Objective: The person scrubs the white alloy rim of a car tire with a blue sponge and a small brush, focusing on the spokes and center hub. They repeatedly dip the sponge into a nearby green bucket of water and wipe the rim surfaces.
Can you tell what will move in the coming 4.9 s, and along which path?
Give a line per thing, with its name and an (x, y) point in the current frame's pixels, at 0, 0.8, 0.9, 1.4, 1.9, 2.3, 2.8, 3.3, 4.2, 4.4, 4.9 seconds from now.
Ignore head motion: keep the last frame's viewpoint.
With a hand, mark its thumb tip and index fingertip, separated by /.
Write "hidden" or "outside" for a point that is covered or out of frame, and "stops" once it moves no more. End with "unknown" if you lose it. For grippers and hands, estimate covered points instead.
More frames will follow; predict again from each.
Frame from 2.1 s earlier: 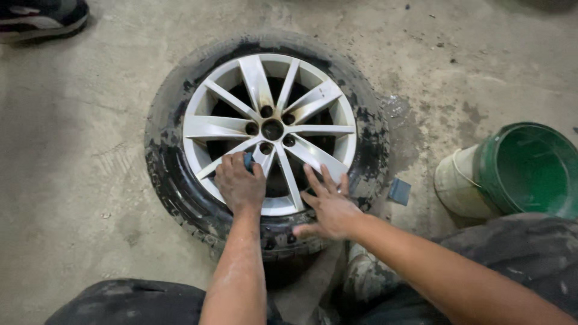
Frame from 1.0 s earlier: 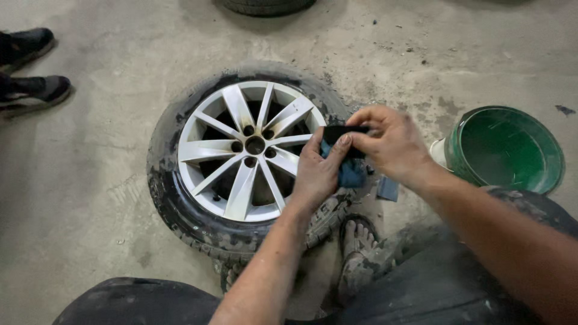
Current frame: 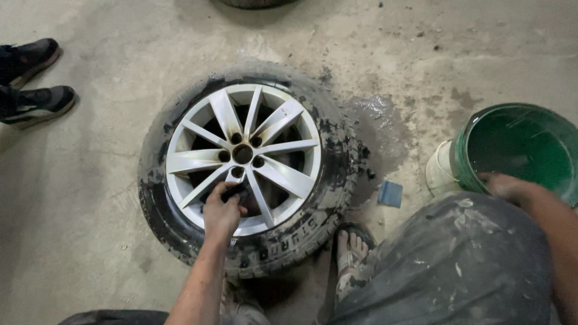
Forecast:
blue cloth sponge: (404, 128) (317, 131) (277, 155) (280, 138) (284, 138) (263, 166) (281, 149) (280, 151) (281, 135) (277, 136) (298, 205)
black sandpaper piece: (235, 193) (276, 189) (281, 189) hidden hidden hidden hidden hidden hidden hidden (254, 198)
left hand: (235, 196)/(237, 185) (282, 206)/(280, 204) (286, 216)/(283, 213) (266, 200)/(265, 191) (268, 206)/(268, 197) (259, 213)/(266, 196) (259, 228)/(274, 208) (255, 225)/(273, 202) (255, 189)/(254, 186) (261, 179)/(260, 178) (244, 194)/(250, 185)
right hand: (475, 189)/(473, 181) (313, 143)/(310, 134) (272, 166)/(268, 150) (268, 153)/(273, 134) (272, 153)/(278, 136) (262, 184)/(261, 164) (273, 168)/(274, 146) (271, 171)/(274, 149) (271, 152)/(274, 134) (270, 155)/(270, 134) (267, 188)/(278, 205)

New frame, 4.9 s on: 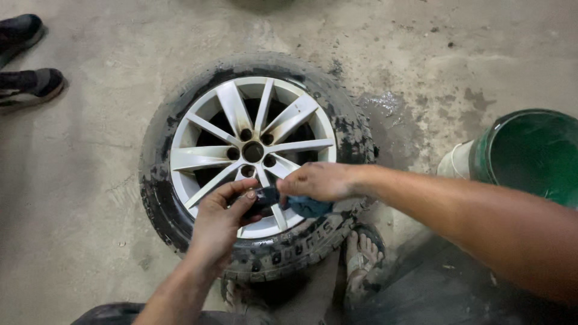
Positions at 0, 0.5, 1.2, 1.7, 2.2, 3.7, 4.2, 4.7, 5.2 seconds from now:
blue cloth sponge: (309, 206) (308, 208) (311, 205) (306, 204) (281, 177) (292, 123) (284, 105) (279, 101) (270, 97)
black sandpaper piece: (263, 198) (281, 190) (288, 182) (296, 180) (288, 146) hidden hidden hidden hidden
left hand: (253, 193)/(258, 184) (275, 191)/(278, 184) (282, 192)/(275, 176) (287, 188)/(286, 189) (283, 174)/(282, 156) (296, 126)/(301, 109) (288, 109)/(290, 97) (281, 108)/(287, 88) (273, 109)/(281, 85)
right hand: (279, 188)/(286, 204) (292, 195)/(281, 186) (291, 189)/(293, 190) (288, 188)/(285, 189) (277, 151)/(285, 157) (290, 172)/(289, 155) (295, 167)/(297, 157) (302, 170)/(304, 169) (303, 156)/(303, 150)

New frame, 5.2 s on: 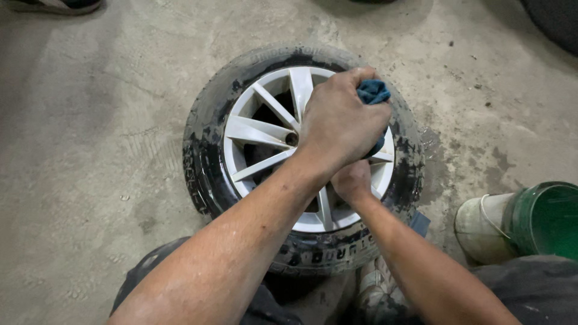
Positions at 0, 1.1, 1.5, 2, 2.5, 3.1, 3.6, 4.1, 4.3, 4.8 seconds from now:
blue cloth sponge: (374, 97) (371, 105) (371, 110) (373, 110) (340, 111) (312, 123) (336, 135) (348, 147) (353, 148) (359, 147)
black sandpaper piece: hidden hidden hidden hidden (365, 133) (353, 164) (347, 185) (352, 179) (349, 181) (338, 186)
left hand: (378, 111)/(385, 90) (383, 114)/(374, 89) (382, 113)/(376, 94) (380, 117)/(376, 93) (350, 110)/(349, 100) (319, 119)/(322, 114) (343, 132)/(346, 129) (355, 148)/(358, 142) (361, 148)/(363, 142) (366, 149)/(367, 139)
right hand: (330, 162)/(331, 155) (326, 161)/(329, 145) (326, 163)/(333, 145) (324, 165)/(332, 149) (368, 125)/(372, 121) (354, 165)/(357, 143) (340, 179)/(345, 175) (345, 192)/(353, 181) (344, 191)/(346, 183) (337, 215)/(330, 210)

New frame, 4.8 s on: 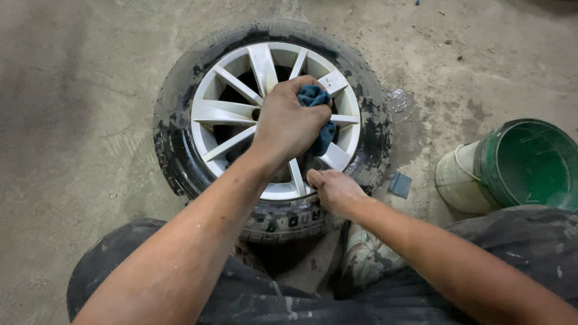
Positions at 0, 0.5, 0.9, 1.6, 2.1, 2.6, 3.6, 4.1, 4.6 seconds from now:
blue cloth sponge: (318, 110) (313, 112) (313, 113) (315, 117) (321, 117) (321, 123) (329, 118) (332, 117) (335, 114)
black sandpaper piece: (320, 160) (312, 166) (311, 165) (323, 177) (325, 177) (328, 176) (322, 169) (320, 166) (319, 165)
left hand: (324, 110)/(325, 101) (321, 110)/(323, 104) (322, 110)/(324, 106) (323, 116)/(325, 109) (328, 116)/(331, 110) (329, 122)/(330, 115) (337, 119)/(336, 110) (341, 116)/(341, 111) (343, 115)/(342, 107)
right hand: (323, 187)/(316, 184) (310, 203)/(302, 177) (310, 203)/(300, 186) (331, 210)/(312, 186) (334, 203)/(319, 188) (330, 199)/(323, 180) (321, 200)/(310, 181) (315, 197)/(304, 175) (312, 199)/(307, 184)

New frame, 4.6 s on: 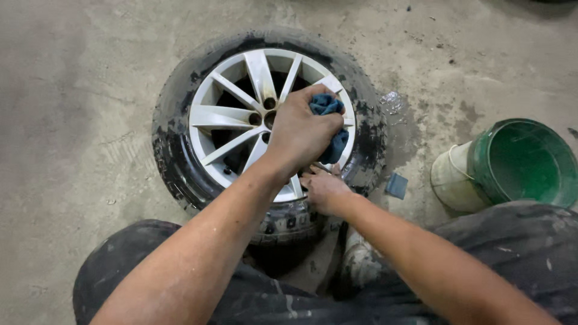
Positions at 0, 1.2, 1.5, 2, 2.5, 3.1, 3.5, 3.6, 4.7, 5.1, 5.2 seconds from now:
blue cloth sponge: (331, 117) (328, 111) (324, 113) (331, 112) (331, 107) (333, 105) (337, 107) (330, 103) (347, 109) (353, 109) (352, 108)
black sandpaper piece: (316, 168) (336, 164) (330, 183) (333, 183) (336, 186) (334, 185) (335, 188) (326, 185) (346, 188) (345, 184) (339, 180)
left hand: (338, 117)/(337, 110) (336, 113)/(335, 99) (329, 117)/(329, 106) (337, 115)/(338, 104) (337, 112)/(338, 100) (340, 107)/(340, 94) (343, 110)/(340, 91) (338, 106)/(339, 94) (357, 110)/(354, 102) (361, 113)/(359, 106) (361, 111)/(361, 105)
right hand: (310, 201)/(305, 187) (340, 168)/(335, 159) (342, 192)/(326, 180) (344, 194)/(333, 181) (347, 203)/(334, 181) (350, 194)/(334, 182) (353, 198)/(337, 184) (335, 191)/(321, 176) (347, 201)/(333, 176) (344, 194)/(335, 176) (335, 189)/(327, 174)

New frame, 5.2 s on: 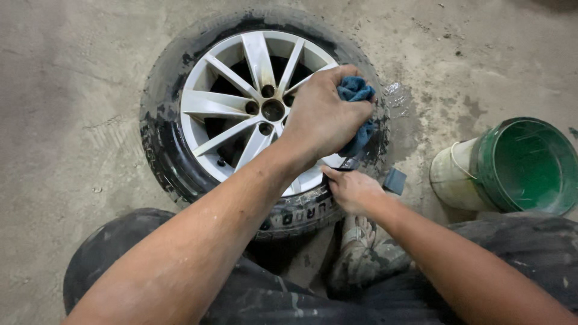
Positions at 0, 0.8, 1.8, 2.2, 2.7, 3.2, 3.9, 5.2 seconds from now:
blue cloth sponge: (357, 101) (357, 88) (345, 92) (342, 92) (342, 107) (310, 119) (315, 97) (340, 81)
black sandpaper piece: (336, 173) (315, 178) (299, 180) (327, 170) (306, 176) (353, 181) (326, 145) hidden
left hand: (367, 105)/(366, 98) (367, 96)/(368, 82) (355, 98)/(352, 83) (352, 97)/(348, 78) (354, 110)/(351, 95) (317, 119)/(319, 112) (317, 90)/(323, 86) (346, 86)/(352, 70)
right hand: (332, 182)/(324, 167) (319, 172)/(319, 164) (292, 185)/(299, 178) (316, 176)/(327, 163) (302, 179)/(307, 172) (347, 183)/(349, 175) (328, 151)/(322, 139) (321, 163)/(319, 150)

